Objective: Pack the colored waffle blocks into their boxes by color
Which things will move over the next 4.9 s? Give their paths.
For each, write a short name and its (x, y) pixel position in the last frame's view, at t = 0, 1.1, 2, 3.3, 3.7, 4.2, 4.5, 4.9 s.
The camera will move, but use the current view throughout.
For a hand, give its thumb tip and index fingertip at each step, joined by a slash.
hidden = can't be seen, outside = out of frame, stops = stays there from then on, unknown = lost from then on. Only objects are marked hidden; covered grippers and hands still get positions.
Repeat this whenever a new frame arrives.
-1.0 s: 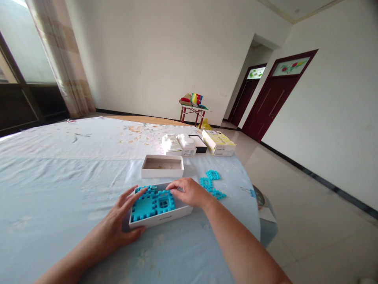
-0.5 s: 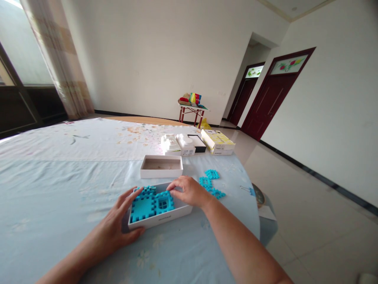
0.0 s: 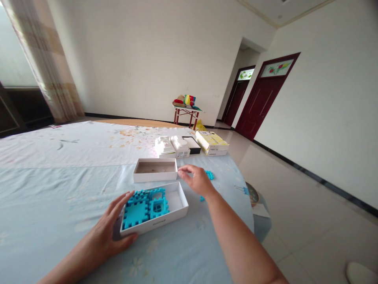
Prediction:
stack of small blue waffle blocks: (209, 175) (205, 177) (199, 181) (201, 174) (202, 175) (180, 174) (172, 180) (166, 185)
left hand: (132, 228)/(133, 194) (131, 228)/(132, 194) (131, 228)/(133, 195) (132, 228)/(133, 194) (132, 229)/(133, 194) (142, 214)/(143, 189) (159, 202)/(159, 190) (158, 209)/(160, 196)
right hand: (181, 174)/(179, 172) (206, 173)/(207, 169) (201, 187)/(195, 173) (200, 168)/(199, 168) (201, 173)/(199, 168) (180, 175)/(179, 167) (171, 182)/(168, 175) (164, 190)/(159, 183)

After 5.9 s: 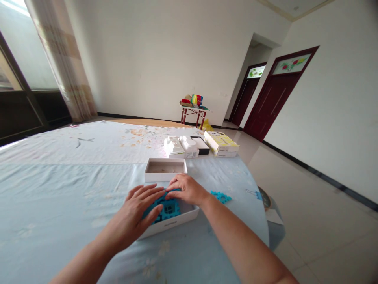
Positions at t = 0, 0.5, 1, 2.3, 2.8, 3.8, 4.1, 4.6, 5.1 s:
blue triangular waffle blocks: (221, 197) (221, 197) (221, 197) (214, 194) (214, 196) (186, 204) (186, 204) (185, 206) (185, 203)
left hand: (160, 209)/(168, 192) (164, 212)/(170, 192) (165, 213)/(173, 192) (136, 183)/(141, 176) (131, 185)/(135, 184) (131, 186)/(137, 187) (132, 186)/(138, 187) stops
right hand: (166, 198)/(164, 193) (178, 192)/(176, 189) (177, 196)/(174, 195) (218, 196)/(213, 185) (216, 202)/(210, 190) (181, 196)/(182, 184) (187, 202)/(182, 194) (182, 209)/(184, 205) (191, 198)/(189, 200)

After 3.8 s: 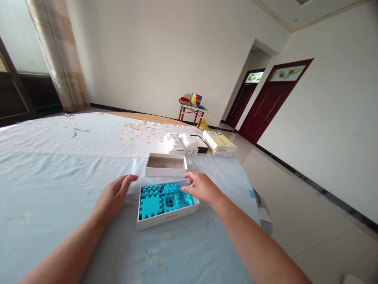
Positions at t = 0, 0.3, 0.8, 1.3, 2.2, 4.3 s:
white box lid: (167, 165) (167, 165) (167, 165) (167, 165) (167, 165) (182, 168)
left hand: (134, 178)/(139, 180) (134, 178)/(139, 180) (135, 179)/(140, 182) (135, 180)/(140, 183) (136, 180)/(141, 184) (132, 177)/(144, 173)
right hand: (183, 190)/(183, 179) (188, 196)/(182, 189) (184, 202)/(185, 198) (192, 192)/(190, 194) (184, 173)/(182, 166) (204, 187)/(201, 161)

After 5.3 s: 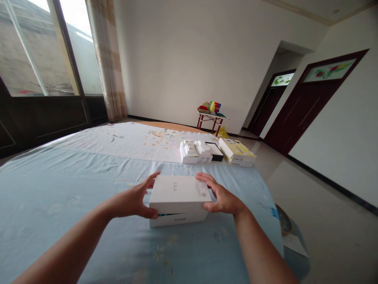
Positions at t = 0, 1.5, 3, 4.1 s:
white cardboard box base: (178, 216) (180, 217) (176, 218) (170, 156)
white box lid: (180, 194) (181, 196) (178, 195) (171, 146)
left hand: (155, 214)/(159, 172) (154, 220)/(166, 184) (135, 176)/(143, 173) (132, 176)/(139, 174)
right hand: (206, 208)/(196, 179) (205, 214)/(198, 179) (205, 224)/(206, 176) (166, 160)/(186, 155)

